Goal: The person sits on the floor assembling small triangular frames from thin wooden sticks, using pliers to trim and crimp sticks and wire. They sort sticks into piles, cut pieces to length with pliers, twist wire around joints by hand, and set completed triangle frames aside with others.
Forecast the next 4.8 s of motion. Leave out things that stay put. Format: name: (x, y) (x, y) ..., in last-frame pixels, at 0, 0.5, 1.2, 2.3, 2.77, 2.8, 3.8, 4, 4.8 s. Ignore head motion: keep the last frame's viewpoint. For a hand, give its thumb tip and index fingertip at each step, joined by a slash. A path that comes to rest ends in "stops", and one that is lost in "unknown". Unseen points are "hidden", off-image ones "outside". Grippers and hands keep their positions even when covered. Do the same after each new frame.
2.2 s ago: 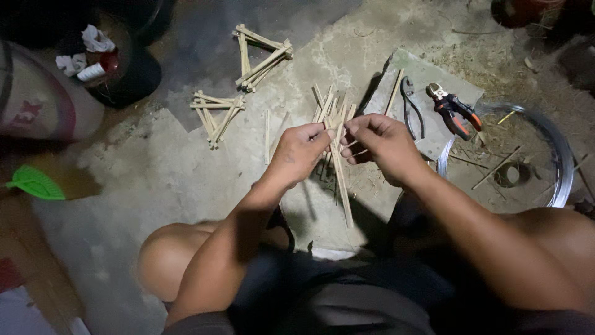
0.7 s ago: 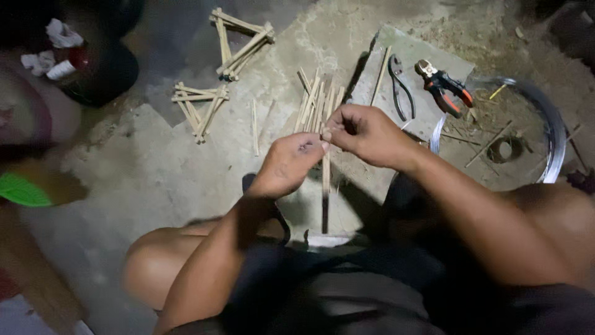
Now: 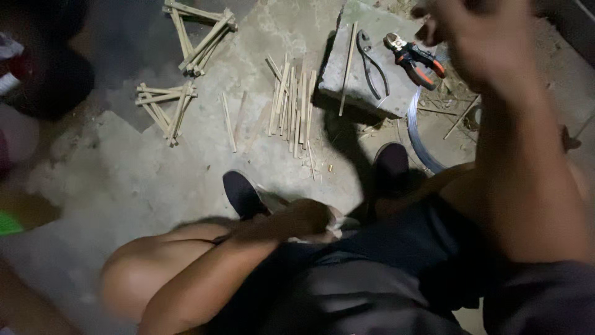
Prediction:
bunch of thin wooden sticks: (333, 226) (305, 184) (301, 170) (304, 161) (305, 155) (305, 153) (307, 157) (307, 157) (304, 162)
thin piece of wire: (338, 116) (373, 148) (355, 84) (311, 119) (312, 112) (311, 111) (312, 115) (309, 118) (308, 124)
left hand: (331, 241)/(330, 228) (310, 164)/(312, 158) (300, 133)/(305, 143) (296, 127)/(296, 134) (299, 117)/(297, 123) (299, 116)/(297, 122) (305, 118)/(306, 122) (302, 121)/(304, 127) (302, 124)/(304, 130)
right hand: outside/(436, 8) (435, 2)/(419, 5) (445, 1)/(422, 20) (319, 120)/(319, 122) (320, 111)/(323, 92) (320, 111)/(323, 93) (317, 113)/(313, 90) (314, 114)/(305, 97) (312, 123)/(308, 102)

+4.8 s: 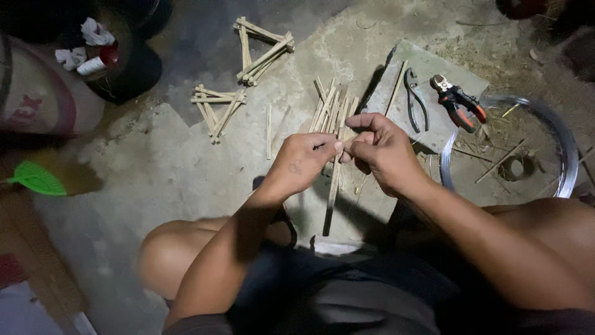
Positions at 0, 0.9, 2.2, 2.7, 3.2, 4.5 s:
bunch of thin wooden sticks: (335, 181) (328, 181) (324, 209) (307, 210) (274, 183) (328, 201)
thin piece of wire: (345, 145) (346, 144) (341, 167) (344, 161) (339, 158) (345, 166)
left hand: (340, 144)/(340, 151) (336, 143)/(333, 141) (341, 181)/(339, 178) (339, 168)/(333, 166) (333, 154)/(328, 152) (335, 161)/(337, 173)
right hand: (349, 145)/(348, 125) (355, 146)/(354, 150) (344, 171)/(347, 163) (349, 170)/(357, 166) (350, 172)/(351, 169) (354, 171)/(351, 171)

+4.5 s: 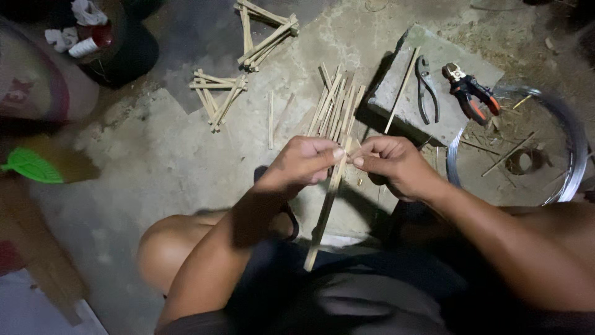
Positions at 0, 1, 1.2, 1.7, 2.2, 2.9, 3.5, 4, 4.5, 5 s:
bunch of thin wooden sticks: (332, 193) (326, 200) (327, 200) (333, 192) (334, 193) (330, 196) (329, 198) (322, 190) (316, 192) (301, 182)
thin piece of wire: (350, 157) (343, 154) (343, 153) (347, 153) (348, 155) (349, 157) (347, 162) (348, 156) (352, 145) (346, 129)
orange and black cutting pliers: (469, 90) (469, 90) (469, 90) (469, 90) (469, 90) (469, 90) (469, 90) (469, 90) (462, 92) (487, 46)
left hand: (340, 152)/(342, 165) (340, 166)/(339, 164) (342, 157)/(338, 159) (345, 154)/(343, 159) (345, 157)/(337, 168) (342, 164)/(341, 171) (341, 165)/(342, 175) (338, 157)/(339, 162) (331, 153)/(333, 149) (317, 130)/(316, 122)
right hand: (359, 162)/(355, 162) (358, 169)/(351, 159) (356, 171)/(354, 163) (354, 156)/(354, 154) (356, 161)/(345, 150) (359, 161)/(348, 155) (361, 163)/(349, 161) (379, 152)/(360, 128) (449, 112)/(479, 93) (498, 58)/(478, 54)

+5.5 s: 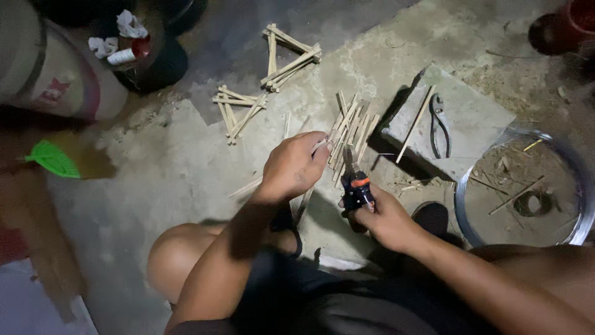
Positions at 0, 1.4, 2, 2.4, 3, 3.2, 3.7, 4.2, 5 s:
bunch of thin wooden sticks: (306, 197) (307, 206) (308, 204) (307, 204) (332, 163) (344, 161) (341, 162) (322, 140) (331, 149)
orange and black cutting pliers: (357, 186) (353, 187) (355, 187) (358, 185) (467, 118) (468, 132) (474, 140) stops
grey metal slip-joint pliers: (439, 125) (439, 125) (439, 125) (439, 125) (439, 125) (439, 125) (440, 117) (452, 122) hidden
left hand: (326, 148)/(326, 137) (328, 154)/(325, 154) (328, 153)/(323, 152) (327, 153)/(326, 145) (338, 121)/(335, 124) (350, 119)/(349, 111) (346, 118)/(344, 118) (329, 95)/(323, 102) (348, 101)/(347, 88)
right hand: (356, 215)/(348, 205) (347, 213)/(344, 204) (351, 212)/(344, 203) (355, 208)/(346, 198) (454, 122)/(465, 130) (462, 137)/(491, 135) (436, 128)/(458, 116) (441, 127)/(454, 120) (473, 139)/(466, 65)

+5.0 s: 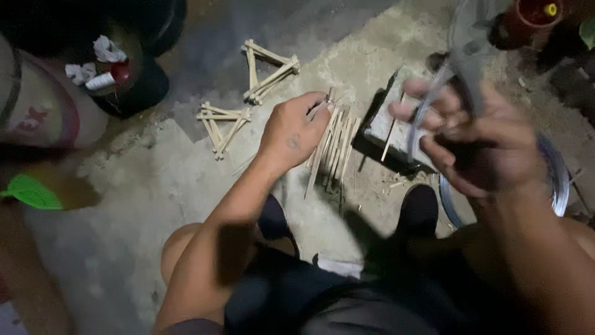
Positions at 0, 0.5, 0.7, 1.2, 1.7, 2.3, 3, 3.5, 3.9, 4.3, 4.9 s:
bunch of thin wooden sticks: (319, 154) (301, 162) (304, 166) (302, 172) (304, 173) (293, 159) (299, 169) (313, 162) (316, 162) (316, 167) (308, 176)
grey metal slip-joint pliers: hidden (361, 136) (360, 139) (356, 146) (359, 153) (363, 156) (366, 162) (378, 166) (377, 168) (378, 167) (369, 152)
left hand: (330, 106)/(327, 94) (322, 116)/(323, 109) (326, 120)/(325, 120) (329, 127)/(326, 129) (326, 132)/(328, 127) (332, 136)/(335, 126) (333, 128)/(335, 114) (329, 136)/(336, 120) (332, 140)/(338, 123) (333, 142)/(340, 127) (332, 137)/(329, 136)
right hand: (449, 129)/(435, 62) (387, 177)/(361, 137) (385, 179)/(358, 142) (389, 184)/(357, 151) (386, 195)/(356, 155) (403, 197)/(362, 161) (404, 192)/(365, 163) (414, 195)/(360, 171) (410, 197)/(363, 179) (411, 198)/(364, 185) (389, 186)/(361, 145)

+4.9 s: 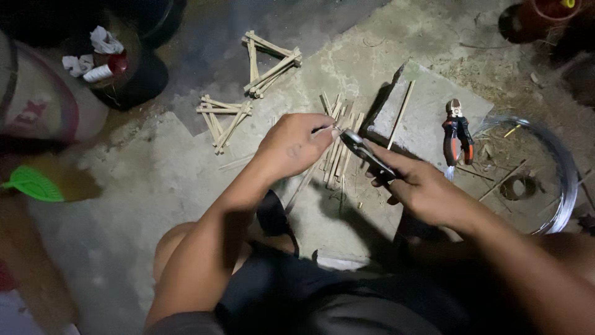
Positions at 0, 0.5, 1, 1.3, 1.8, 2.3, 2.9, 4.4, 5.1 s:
bunch of thin wooden sticks: (309, 173) (309, 171) (309, 170) (300, 169) (295, 165) (291, 170) (296, 169) (319, 165) (331, 185)
grey metal slip-joint pliers: (370, 156) (375, 153) (370, 163) (367, 151) (364, 145) (364, 153) (360, 150) (382, 149) (377, 146)
left hand: (333, 134)/(330, 132) (337, 129)/(338, 123) (336, 133)/(337, 125) (333, 131)/(331, 130) (332, 129)/(330, 128) (330, 133)/(326, 134) (327, 132)/(325, 132) (337, 119)/(334, 124) (353, 149)/(354, 152)
right hand: (390, 185)/(364, 141) (398, 175)/(371, 134) (384, 182)/(368, 159) (390, 181)/(386, 152) (384, 175)/(371, 144) (381, 179)/(366, 151) (371, 171)/(363, 149) (388, 170)/(383, 158) (376, 157)/(367, 140)

